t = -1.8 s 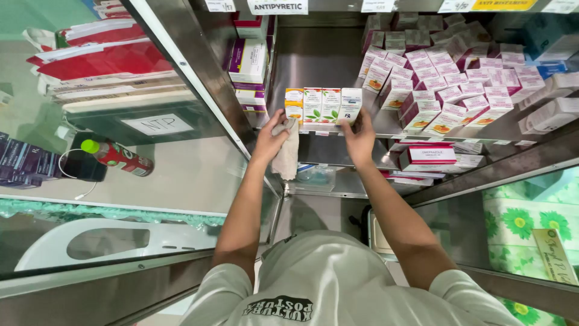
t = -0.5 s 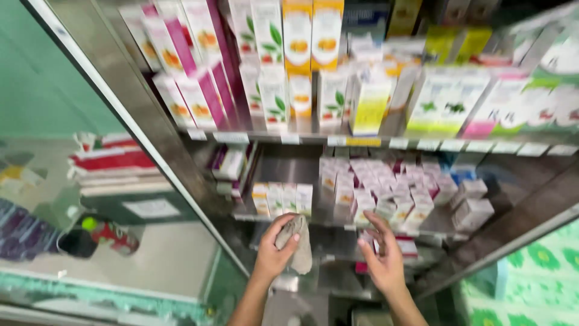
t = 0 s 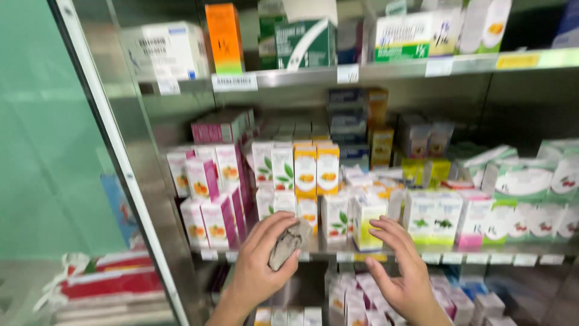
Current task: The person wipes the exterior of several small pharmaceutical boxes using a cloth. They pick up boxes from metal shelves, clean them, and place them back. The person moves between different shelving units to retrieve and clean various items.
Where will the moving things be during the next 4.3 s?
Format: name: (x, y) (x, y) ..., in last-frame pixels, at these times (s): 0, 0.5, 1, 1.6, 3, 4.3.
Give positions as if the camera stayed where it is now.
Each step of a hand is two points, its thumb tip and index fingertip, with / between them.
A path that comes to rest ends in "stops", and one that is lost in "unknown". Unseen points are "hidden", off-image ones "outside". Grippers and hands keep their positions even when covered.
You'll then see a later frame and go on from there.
grey cloth: (289, 245) (254, 216) (278, 199) outside outside outside
orange and white medicine box: (327, 169) (323, 159) (336, 153) outside outside outside
left hand: (296, 250)/(295, 220) (312, 198)/(318, 171) (303, 199)/(320, 186) outside outside outside
right hand: (370, 259)/(370, 234) (324, 171)/(325, 142) (335, 170)/(344, 136) outside outside outside

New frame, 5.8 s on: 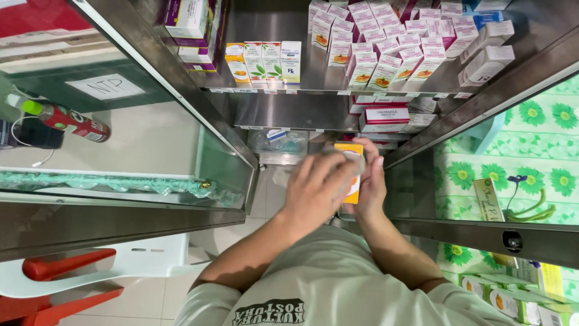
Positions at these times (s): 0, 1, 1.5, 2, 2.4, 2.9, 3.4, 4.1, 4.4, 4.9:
grey cloth: (346, 170) (344, 176) (335, 180) (338, 183) (340, 164) (337, 167) (334, 174) (331, 174) (333, 175) (332, 183)
orange and white medicine box: (349, 172) (346, 160) (349, 154) (350, 158) (350, 159) (346, 161) (347, 156) (343, 161) (344, 164) (347, 159)
left hand: (349, 176)/(356, 166) (350, 185)/(356, 178) (343, 190)/(350, 185) (347, 194)/(355, 187) (350, 172)/(357, 164) (345, 175)/(354, 170) (347, 178)/(354, 171) (341, 181)/(348, 171) (345, 185)/(354, 177) (345, 192)/(352, 189)
right hand: (383, 158)/(358, 140) (374, 152)/(352, 135) (366, 143)/(333, 132) (367, 145)/(357, 123) (365, 149)/(358, 135) (366, 148)/(357, 136) (363, 144)/(354, 130) (359, 146)/(353, 134) (358, 151)/(350, 137) (368, 154)/(356, 133)

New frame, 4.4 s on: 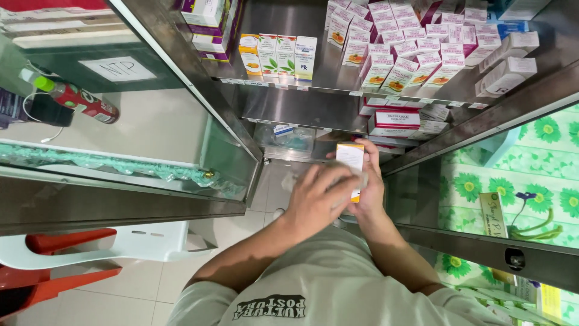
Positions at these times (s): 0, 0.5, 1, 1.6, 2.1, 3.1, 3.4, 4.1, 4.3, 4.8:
grey cloth: (338, 177) (337, 186) (335, 187) (329, 181) (326, 184) (328, 189) (326, 160) (314, 180) (306, 174) (245, 123)
orange and white medicine box: (350, 167) (353, 162) (355, 161) (345, 167) (341, 169) (339, 161) (342, 177) (342, 142) (335, 142) (260, 102)
left hand: (349, 188)/(359, 181) (348, 196)/(356, 193) (347, 195)/(358, 190) (346, 188)/(354, 181) (339, 192)/(347, 187) (341, 198)/(346, 191) (338, 173)/(345, 164) (324, 166)/(315, 162) (331, 170)/(314, 170) (261, 120)/(247, 96)
right hand: (365, 155)/(358, 140) (375, 159)/(365, 137) (370, 147)/(335, 145) (362, 155)/(341, 158) (357, 161)/(340, 165) (354, 152)/(330, 155) (351, 161)/(337, 165) (342, 157)/(358, 124) (331, 160)/(348, 128) (267, 121)/(269, 94)

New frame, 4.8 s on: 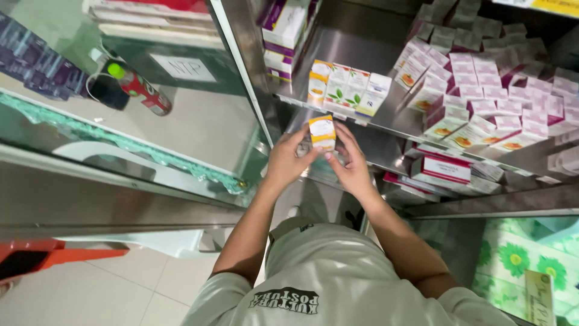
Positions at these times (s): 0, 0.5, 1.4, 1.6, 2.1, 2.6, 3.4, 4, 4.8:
grey cloth: (301, 150) (296, 142) (288, 130) (289, 130) (288, 129) (287, 129) (287, 125) (287, 126) (327, 163)
orange and white medicine box: (322, 133) (296, 81) (297, 76) (298, 73) (300, 72) (300, 72) (300, 73) (300, 73) (302, 69)
left hand: (319, 150)/(309, 124) (292, 93)/(285, 76) (292, 85)/(288, 79) (293, 83)/(289, 78) (294, 83)/(291, 74) (294, 83)/(291, 72) (292, 84)/(294, 80) (295, 83)/(296, 78) (341, 167)/(333, 147)
right hand: (324, 153)/(334, 128) (362, 113)/(391, 97) (363, 108)/(386, 93) (363, 108)/(387, 93) (363, 109)/(387, 94) (364, 109)/(387, 94) (358, 104)/(383, 92) (357, 105)/(380, 92) (338, 172)/(343, 153)

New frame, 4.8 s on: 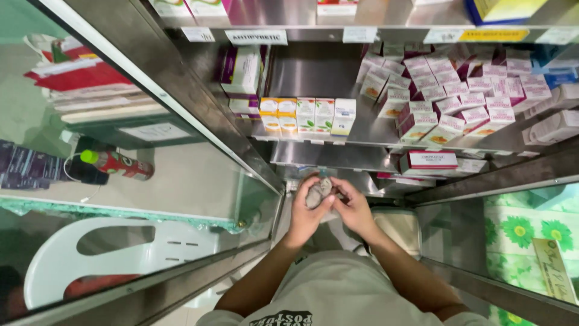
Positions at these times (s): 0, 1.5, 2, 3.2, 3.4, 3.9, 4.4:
grey cloth: (318, 193) (371, 107) (445, 35) (409, 258) (416, 273) (496, 282) outside
white and yellow Rx box: (502, 10) (502, 10) outside (423, 216) (427, 234) (469, 247) outside
left hand: (332, 196)/(320, 177) (389, 113)/(381, 87) (469, 44)/outside (403, 245)/(388, 235) (424, 278)/(415, 263) (507, 291)/(513, 283) outside
right hand: (331, 197)/(331, 177) (487, 78)/(503, 53) (496, 5)/outside (457, 217)/(437, 182) (460, 224)/(433, 198) (506, 257)/(493, 224) outside

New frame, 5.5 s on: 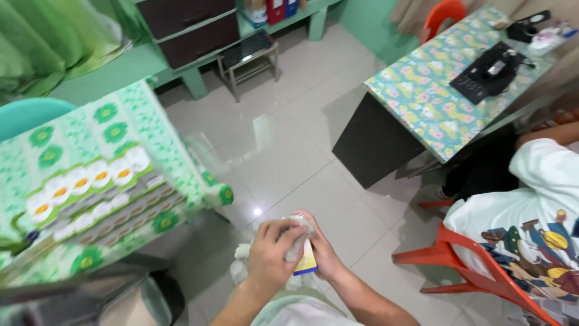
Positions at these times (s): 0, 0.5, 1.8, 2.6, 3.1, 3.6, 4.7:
grey cloth: (288, 237) (286, 120) outside outside outside outside outside
white and yellow Rx box: (304, 252) (299, 157) outside outside outside outside outside
left hand: (301, 243)/(302, 229) (298, 123)/(300, 112) outside outside outside outside outside
right hand: (304, 229)/(295, 215) (310, 139)/(306, 134) outside outside outside outside outside

